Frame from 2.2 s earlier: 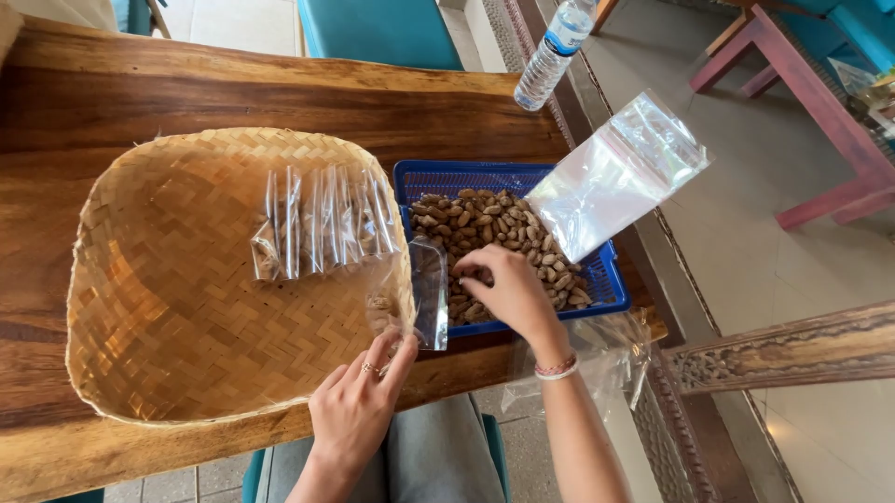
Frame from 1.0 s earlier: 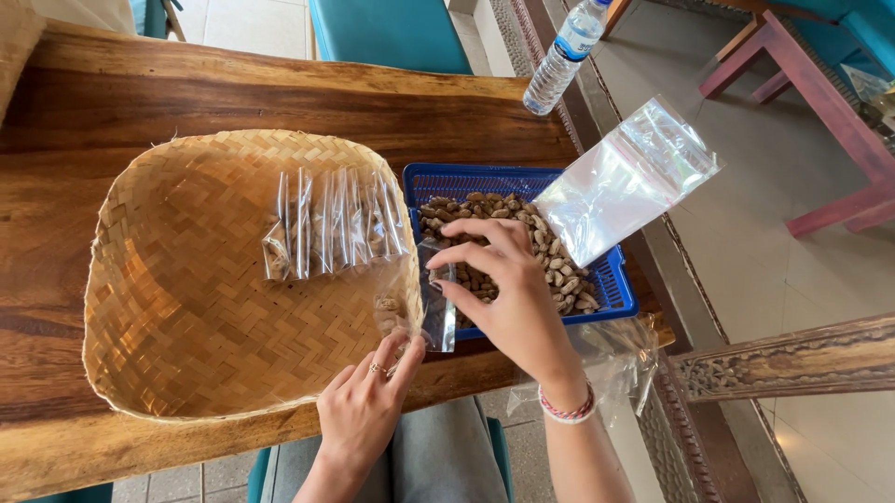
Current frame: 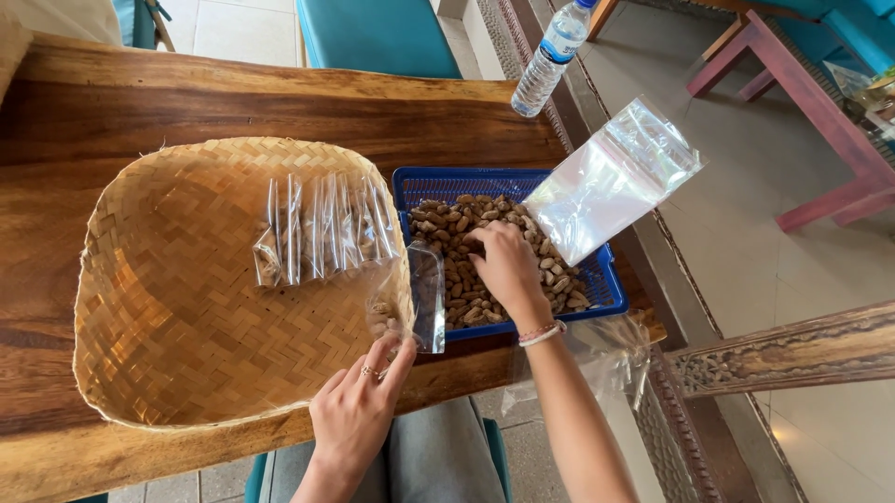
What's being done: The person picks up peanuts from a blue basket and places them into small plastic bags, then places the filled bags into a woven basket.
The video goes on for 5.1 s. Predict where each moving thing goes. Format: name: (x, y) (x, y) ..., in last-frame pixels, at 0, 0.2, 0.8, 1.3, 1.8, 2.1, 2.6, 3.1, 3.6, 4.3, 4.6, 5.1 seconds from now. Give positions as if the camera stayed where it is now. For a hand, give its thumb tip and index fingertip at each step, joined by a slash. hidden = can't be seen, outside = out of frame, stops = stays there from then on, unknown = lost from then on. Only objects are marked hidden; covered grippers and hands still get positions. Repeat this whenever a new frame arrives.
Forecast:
left hand: (361, 362)/(408, 336) (369, 356)/(409, 336) (395, 351)/(405, 336) (370, 359)/(404, 340) (397, 358)/(402, 348) (398, 358)/(403, 348) (394, 356)/(398, 346) (390, 355)/(399, 345) (356, 367)/(399, 346) (364, 367)/(404, 347) (361, 367)/(403, 348) (381, 358)/(402, 346)
right hand: (473, 259)/(470, 237) (470, 261)/(471, 242) (475, 251)/(470, 243) (483, 255)/(470, 241) (440, 294)/(431, 275) (486, 244)/(479, 227) (459, 252)/(458, 238) (479, 255)/(456, 241) (462, 260)/(453, 246) (430, 303)/(418, 277) (448, 281)/(435, 259) (463, 261)/(457, 247)

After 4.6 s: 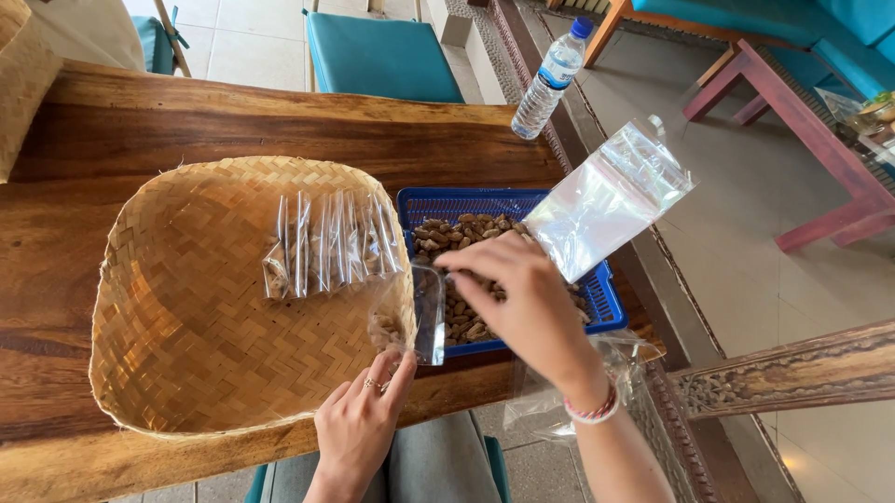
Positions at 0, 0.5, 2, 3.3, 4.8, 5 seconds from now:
left hand: (367, 371)/(408, 352) (387, 363)/(407, 350) (368, 378)/(409, 356) (372, 373)/(408, 355) (371, 376)/(409, 357) (364, 379)/(408, 356)
right hand: (452, 285)/(440, 263) (466, 272)/(460, 258) (426, 290)/(418, 278) (491, 296)/(485, 276) (422, 293)/(417, 275) (454, 275)/(449, 255)

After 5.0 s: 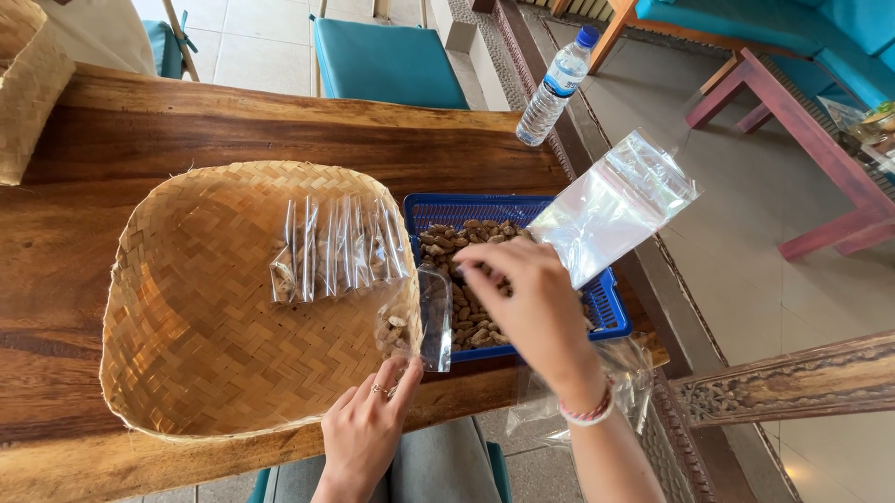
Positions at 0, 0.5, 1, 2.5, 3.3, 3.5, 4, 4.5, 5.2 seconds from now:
right hand: (462, 277)/(458, 257) (446, 299)/(451, 295) (457, 303)/(451, 296) (435, 316)/(426, 304) (475, 289)/(468, 280) (471, 299)/(463, 286) (466, 310)/(467, 290) (489, 277)/(482, 258) (428, 307)/(411, 275)

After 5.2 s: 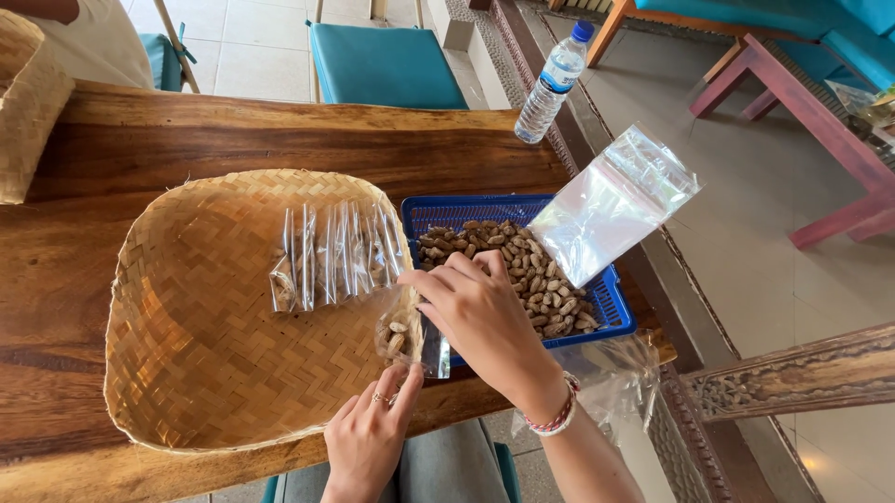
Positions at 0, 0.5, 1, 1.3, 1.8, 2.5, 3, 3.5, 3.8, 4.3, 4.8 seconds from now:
peanut in shell: hidden hidden hidden hidden (477, 281) (424, 302) hidden hidden hidden hidden hidden
right hand: (425, 310)/(406, 279) (456, 285)/(447, 256) (477, 297)/(474, 276) (476, 306)/(479, 298) (471, 292)/(466, 279) (431, 311)/(432, 296) (428, 309)/(429, 299) (478, 273)/(474, 260) (514, 298)/(511, 287) (519, 305)/(516, 295) (499, 290)/(495, 271)

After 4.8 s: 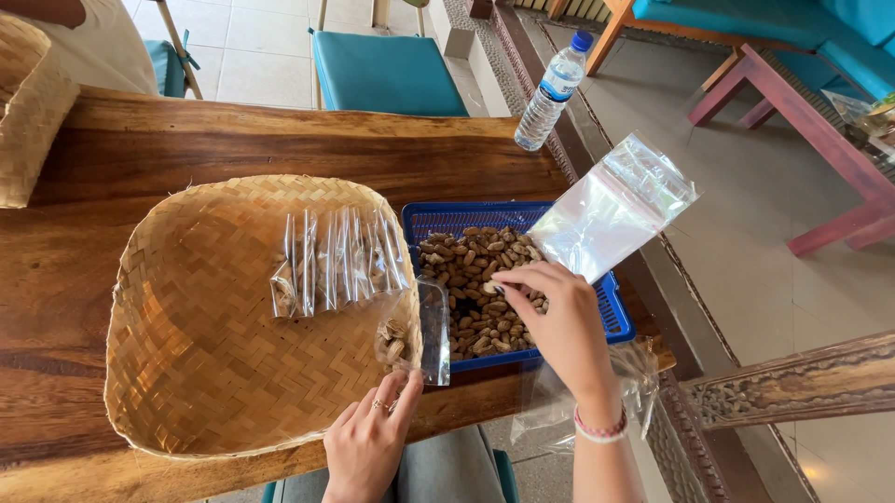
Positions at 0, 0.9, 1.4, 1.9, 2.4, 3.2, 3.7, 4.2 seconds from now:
clear plastic bag with peanuts: (414, 334) (412, 339) (408, 335) (403, 341) (331, 358) (366, 338) (363, 342) (373, 344)
left hand: (389, 386)/(416, 371) (388, 387)/(418, 372) (381, 387)/(417, 372) (443, 410)/(386, 378) (310, 369)/(254, 345) (368, 320)/(355, 332) (348, 317)/(353, 324) (369, 317)/(372, 325)
right hand: (500, 295)/(496, 275) (426, 311)/(420, 298) (425, 337)/(420, 326) (451, 325)/(422, 309) (390, 348)/(369, 309) (402, 328)/(400, 309) (389, 320)/(387, 313) (375, 292)/(395, 311)

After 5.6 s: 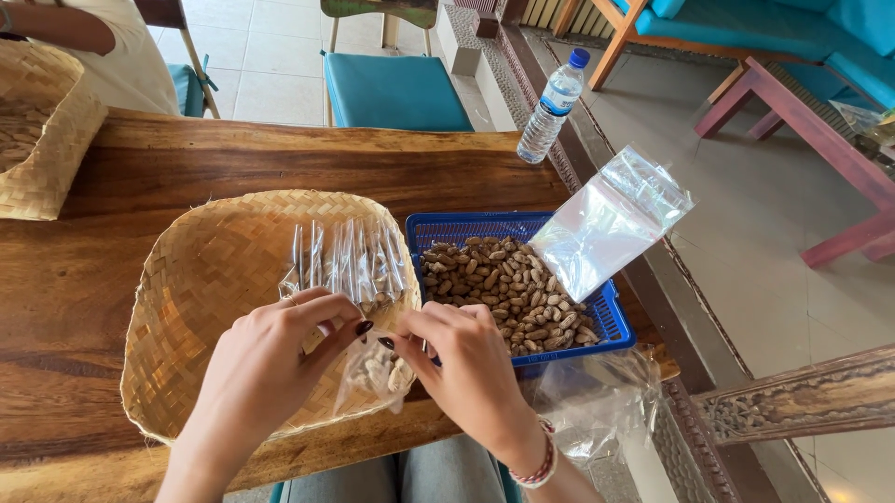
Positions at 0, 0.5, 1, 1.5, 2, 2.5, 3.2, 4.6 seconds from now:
clear plastic bag with peanuts: (375, 366) (373, 357) (396, 381) (453, 413) (409, 375) (398, 340) (403, 341) (406, 346)
left hand: (360, 329)/(355, 331) (324, 333)/(328, 329) (265, 314)/(300, 338) (374, 467)/(350, 433) (357, 420)/(341, 385) (312, 365)/(343, 346) (328, 339)/(352, 318) (338, 336)/(373, 317)
right hand: (396, 342)/(400, 341) (430, 324)/(435, 338) (466, 350)/(479, 372) (541, 356)/(537, 389) (488, 318)/(494, 342) (528, 310)/(518, 311) (505, 320)/(503, 301) (474, 307)/(474, 281)

